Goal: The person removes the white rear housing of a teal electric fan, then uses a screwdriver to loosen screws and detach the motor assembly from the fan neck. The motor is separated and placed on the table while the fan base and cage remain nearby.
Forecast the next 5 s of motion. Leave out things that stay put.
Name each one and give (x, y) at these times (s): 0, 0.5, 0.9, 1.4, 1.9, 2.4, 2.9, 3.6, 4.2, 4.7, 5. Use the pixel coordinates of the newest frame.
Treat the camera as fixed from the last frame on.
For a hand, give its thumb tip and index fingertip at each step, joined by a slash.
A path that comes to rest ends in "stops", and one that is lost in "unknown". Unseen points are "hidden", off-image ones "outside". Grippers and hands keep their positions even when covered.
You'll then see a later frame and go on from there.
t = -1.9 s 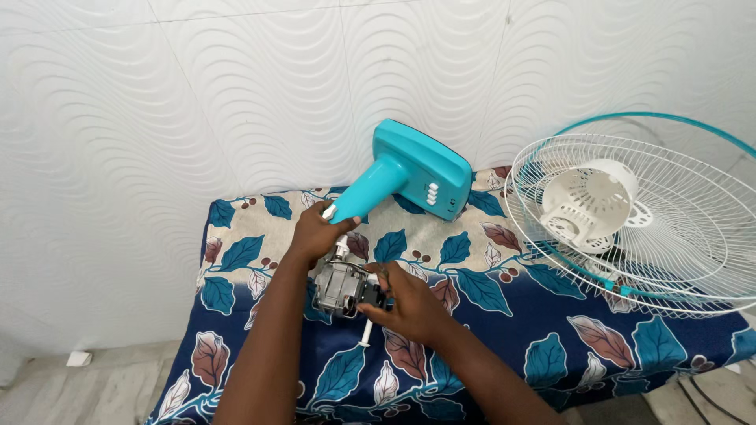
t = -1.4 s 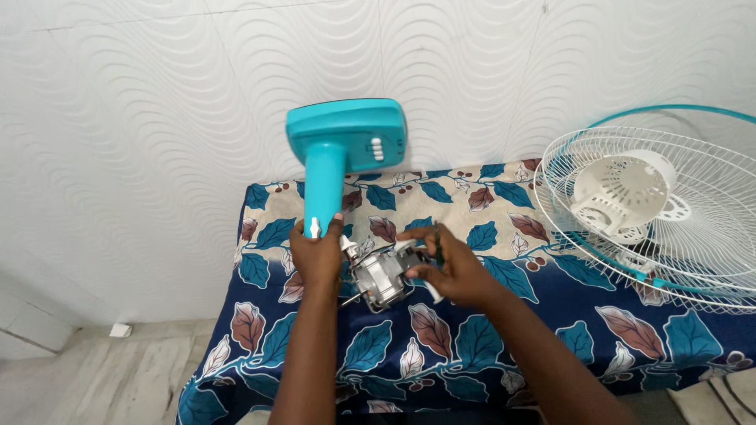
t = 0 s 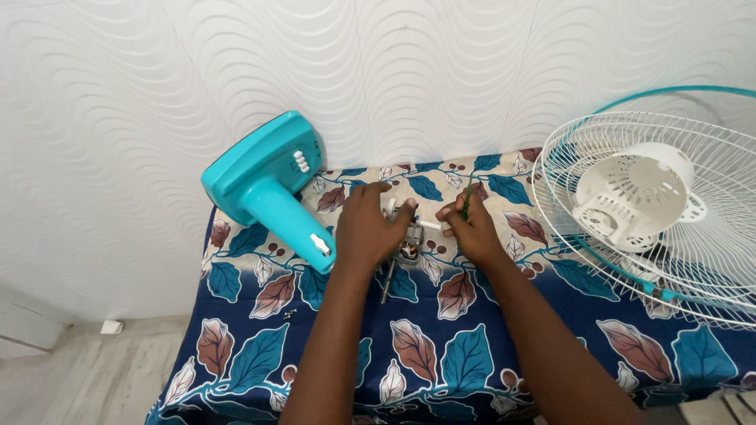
fan motor assembly with white knob: (408, 234) (404, 214) (400, 202) (400, 216) (403, 223) stops
green-handled screwdriver: (467, 201) (478, 200) (481, 209) (473, 202) (468, 226) (460, 231) (456, 232) (458, 228) stops
left hand: (407, 205)/(379, 186) (417, 213)/(393, 191) (420, 213)/(386, 175) (418, 230)/(382, 193) (419, 233)/(386, 218) (413, 232)/(389, 220) stops
right hand: (444, 212)/(456, 206) (442, 202)/(457, 194) (454, 205)/(465, 205) (464, 209)/(462, 205) (459, 229)/(458, 224) (455, 230)/(453, 232) (452, 229)/(455, 239) (451, 221)/(454, 236) (449, 222)/(452, 236) (449, 235)/(453, 235) (446, 240)/(453, 229)

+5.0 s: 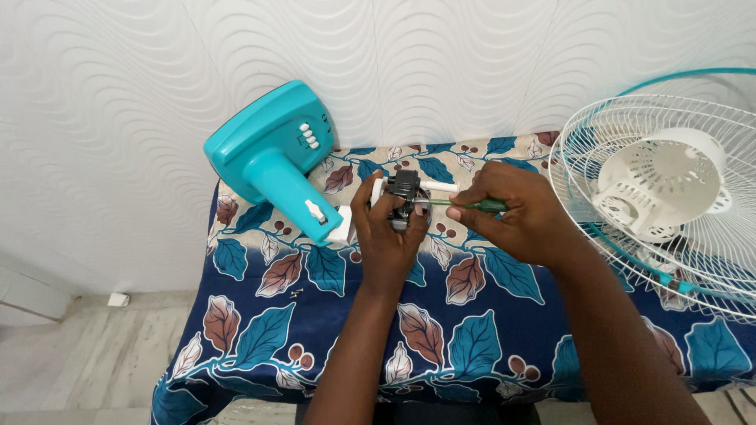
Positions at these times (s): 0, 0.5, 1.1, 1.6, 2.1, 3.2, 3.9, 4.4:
green-handled screwdriver: (468, 204) (467, 206) (465, 205) (463, 207) (452, 204) (469, 205) (459, 218) (448, 227)
right hand: (450, 217)/(458, 205) (456, 211)/(463, 211) (450, 219)/(457, 200) (451, 218)/(459, 205) (455, 201)/(451, 191) (454, 213)/(463, 185) (447, 220)/(449, 207) (433, 228)/(441, 214)

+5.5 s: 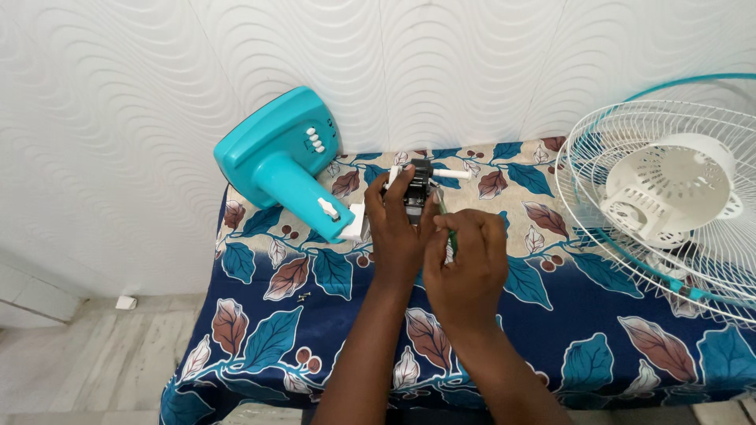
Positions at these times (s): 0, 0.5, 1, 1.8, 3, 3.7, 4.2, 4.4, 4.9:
green-handled screwdriver: (448, 227) (441, 224) (433, 210) (442, 218) (431, 203) (439, 203) (439, 204) (445, 215) (441, 201)
right hand: (442, 227)/(443, 215) (434, 227)/(437, 217) (424, 243)/(419, 225) (436, 215)/(440, 205) (436, 204)/(435, 204) (445, 209)/(442, 209) (442, 206)/(439, 207) (441, 200)/(444, 199) (447, 204)/(447, 203)

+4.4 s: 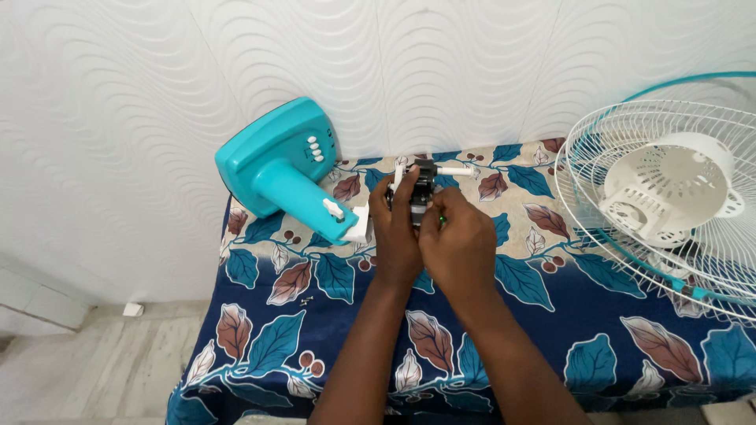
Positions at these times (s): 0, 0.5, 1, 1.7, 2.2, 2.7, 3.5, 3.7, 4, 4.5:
green-handled screwdriver: (438, 215) (434, 201) (438, 196) (446, 194) (450, 186) (457, 210) (478, 192) (489, 179) (482, 182) (478, 182)
left hand: (433, 204)/(412, 167) (434, 200)/(410, 162) (433, 197)/(412, 156) (436, 197)/(418, 152) (434, 190)/(420, 152) (431, 189)/(420, 152) (435, 190)/(422, 155) (433, 193)/(421, 159) stops
right hand: (434, 201)/(437, 199) (440, 204)/(440, 203) (442, 202)/(444, 201) (450, 200)/(447, 194) (453, 189)/(452, 185) (457, 201)/(452, 201) (480, 195)/(478, 185) (497, 179)/(489, 179) (491, 176)/(486, 182) (487, 169)/(484, 188)

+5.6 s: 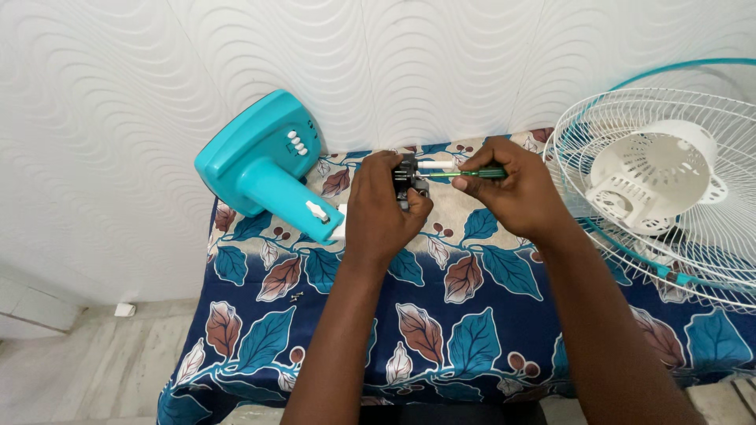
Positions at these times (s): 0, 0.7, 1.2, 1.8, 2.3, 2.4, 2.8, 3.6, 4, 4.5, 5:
green-handled screwdriver: (465, 174) (449, 182) (446, 181) (458, 175) (444, 176) (457, 173) (446, 174) (456, 173) (475, 175) (474, 180) (474, 187)
left hand: (412, 192)/(395, 158) (411, 189)/(396, 158) (409, 190)/(394, 161) (410, 187)/(393, 158) (409, 186)/(394, 158) (409, 186)/(394, 159) (409, 182)/(396, 158) (411, 182)/(394, 161) (410, 182)/(394, 161) (408, 187)/(392, 161) (382, 177)/(385, 160)
right hand: (453, 181)/(465, 174) (451, 181)/(456, 186) (452, 180)/(459, 182) (450, 181)/(460, 170) (449, 178)/(459, 175) (450, 180)/(462, 169) (458, 171)/(460, 170) (452, 175)/(463, 170) (444, 169)/(454, 162) (447, 166)/(444, 172) (442, 175)/(445, 162)

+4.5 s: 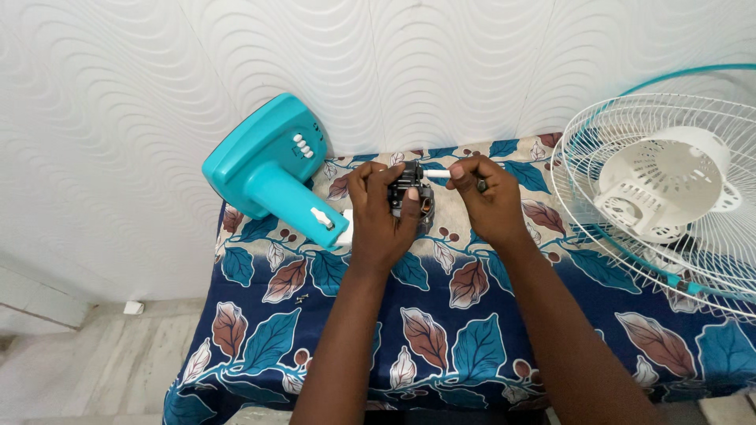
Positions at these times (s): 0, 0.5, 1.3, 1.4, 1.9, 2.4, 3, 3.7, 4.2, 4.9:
green-handled screwdriver: (481, 184) (480, 192) (474, 185) (473, 182) (477, 180) (487, 183) (484, 181) (483, 189) (484, 193) (473, 205)
left hand: (414, 191)/(399, 166) (389, 181)/(391, 164) (385, 181)/(388, 163) (385, 181)/(388, 164) (385, 183)/(388, 165) (385, 184)/(389, 166) stops
right hand: (453, 170)/(450, 176) (448, 179)/(451, 166) (449, 168)/(453, 178) (451, 163)/(453, 182) (452, 163)/(454, 182) (453, 175)/(460, 181) (453, 170)/(455, 181) (452, 178)/(453, 182) (450, 183)/(456, 170) (448, 190)/(456, 172)

